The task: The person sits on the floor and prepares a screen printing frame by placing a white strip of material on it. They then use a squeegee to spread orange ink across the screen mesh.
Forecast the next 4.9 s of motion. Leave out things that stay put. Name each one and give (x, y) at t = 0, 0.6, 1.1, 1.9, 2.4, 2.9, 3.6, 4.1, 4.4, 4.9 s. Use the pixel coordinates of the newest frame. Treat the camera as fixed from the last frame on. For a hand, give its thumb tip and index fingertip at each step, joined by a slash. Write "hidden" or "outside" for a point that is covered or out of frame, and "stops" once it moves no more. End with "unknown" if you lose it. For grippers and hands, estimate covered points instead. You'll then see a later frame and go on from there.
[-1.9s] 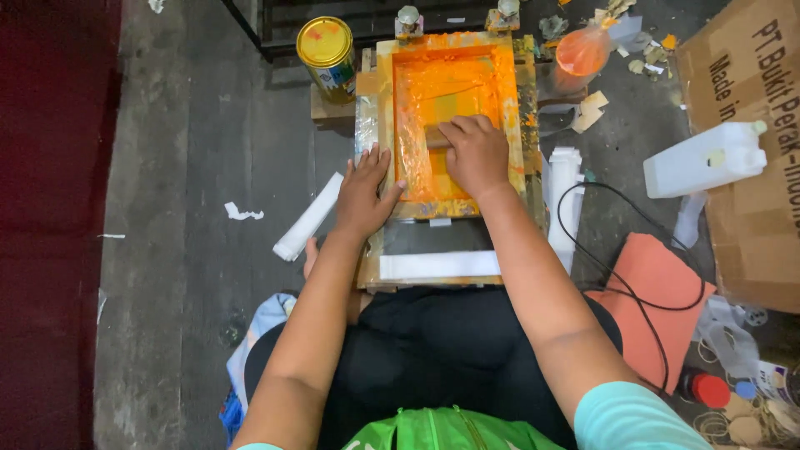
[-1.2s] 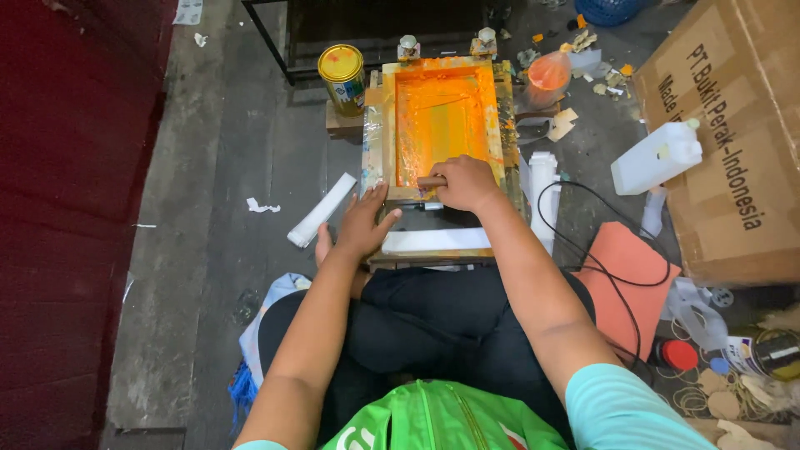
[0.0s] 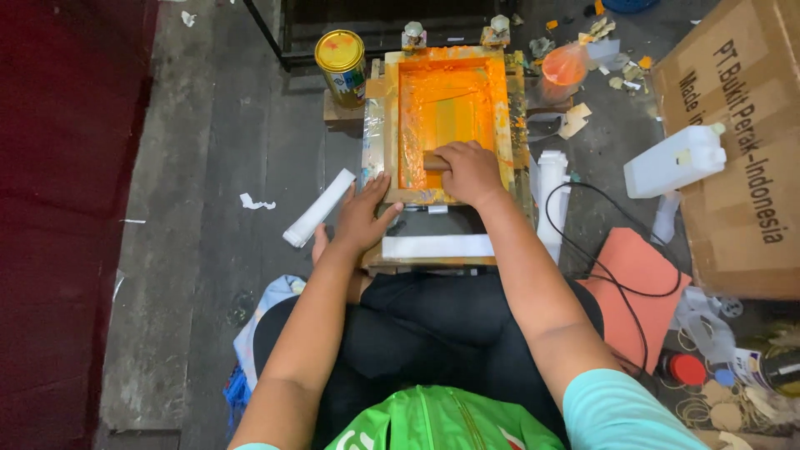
wooden squeegee: (448, 160) (449, 165) (448, 145) (452, 178) (452, 137) (449, 169) (496, 168) (490, 179) stops
left hand: (403, 204)/(388, 176) (402, 200)/(389, 175) (403, 192)/(389, 163) (400, 212)/(386, 185) (402, 195)/(388, 166) (402, 207)/(388, 178) (399, 221)/(386, 194) stops
right hand: (450, 172)/(436, 155) (453, 169)/(448, 173) (452, 155)/(439, 141) (453, 185)/(456, 188) (459, 146)/(444, 132) (451, 181)/(437, 165) (511, 181)/(494, 165) (499, 201)/(485, 168) (485, 206)/(478, 164) (494, 206)/(481, 168)

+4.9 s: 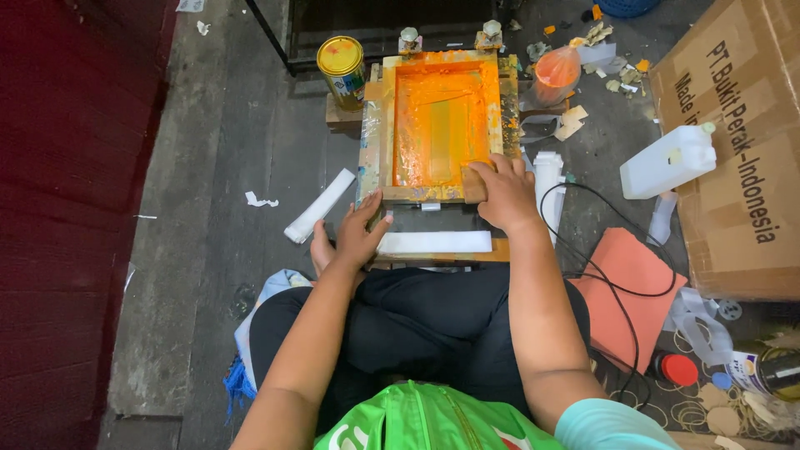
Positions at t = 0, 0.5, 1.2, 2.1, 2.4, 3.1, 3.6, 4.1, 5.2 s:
wooden squeegee: (482, 183) (479, 184) (478, 184) (488, 140) (491, 134) (492, 136) (491, 138) (488, 157) (472, 174)
orange-inked wooden screen printing frame: (442, 125) (442, 125) (443, 126) (443, 107) (441, 104) (443, 104) (443, 105) (443, 113) (439, 124)
translucent white strip: (430, 206) (430, 206) (430, 206) (430, 206) (432, 183) (431, 185) (414, 186) (379, 211) (383, 189)
left hand: (391, 217)/(380, 190) (391, 217)/(381, 191) (391, 215)/(381, 190) (393, 212)/(392, 199) (429, 211)/(433, 200) (420, 211)/(421, 208) (401, 219)/(408, 203) (333, 210)/(335, 210) (338, 202)/(343, 201)
right hand: (486, 204)/(473, 167) (473, 208)/(471, 170) (461, 204)/(457, 173) (459, 167)/(462, 156) (455, 164)/(462, 149) (454, 165)/(460, 151) (455, 166)/(461, 152) (459, 182)/(463, 162) (447, 206)/(453, 171)

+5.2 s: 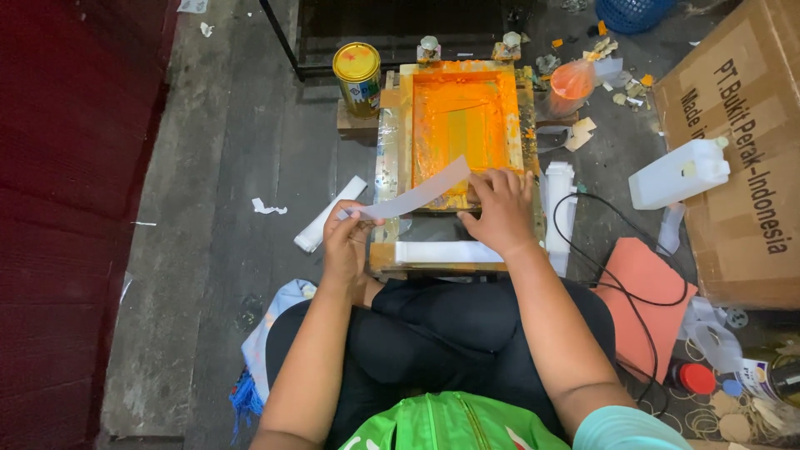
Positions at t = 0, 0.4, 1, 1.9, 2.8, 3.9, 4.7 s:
translucent white strip: (410, 199) (442, 203) (461, 209) (439, 197) (423, 193) (406, 197) (399, 205)
left hand: (358, 212)/(362, 211) (390, 212)/(397, 211) (410, 223)/(411, 227) (382, 205)/(385, 207) (364, 199)/(371, 199) (399, 203)/(395, 172) (413, 211)/(401, 187)
right hand: (464, 216)/(471, 181) (407, 224)/(411, 233) (419, 214)/(426, 236) (455, 191)/(452, 186) (473, 187)/(465, 169) (454, 203)/(448, 187) (440, 210)/(434, 197)

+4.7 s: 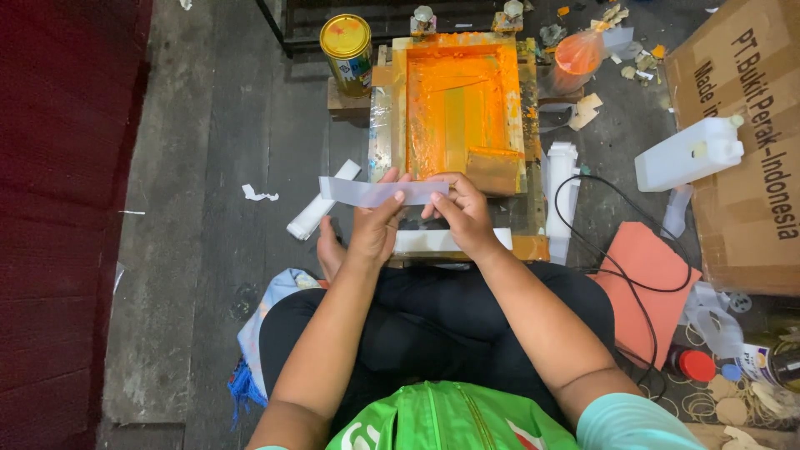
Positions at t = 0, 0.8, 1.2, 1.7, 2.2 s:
translucent white strip: (384, 194) (401, 179) (413, 172) (413, 167) (420, 174)
left hand: (405, 195)/(393, 170) (377, 185)/(369, 163) (364, 180)/(358, 161) (361, 179)/(356, 172) (355, 185)/(357, 176)
right hand: (433, 194)/(426, 181) (463, 177)/(457, 164) (475, 171)/(472, 156) (474, 168)/(472, 158) (491, 174)/(479, 165)

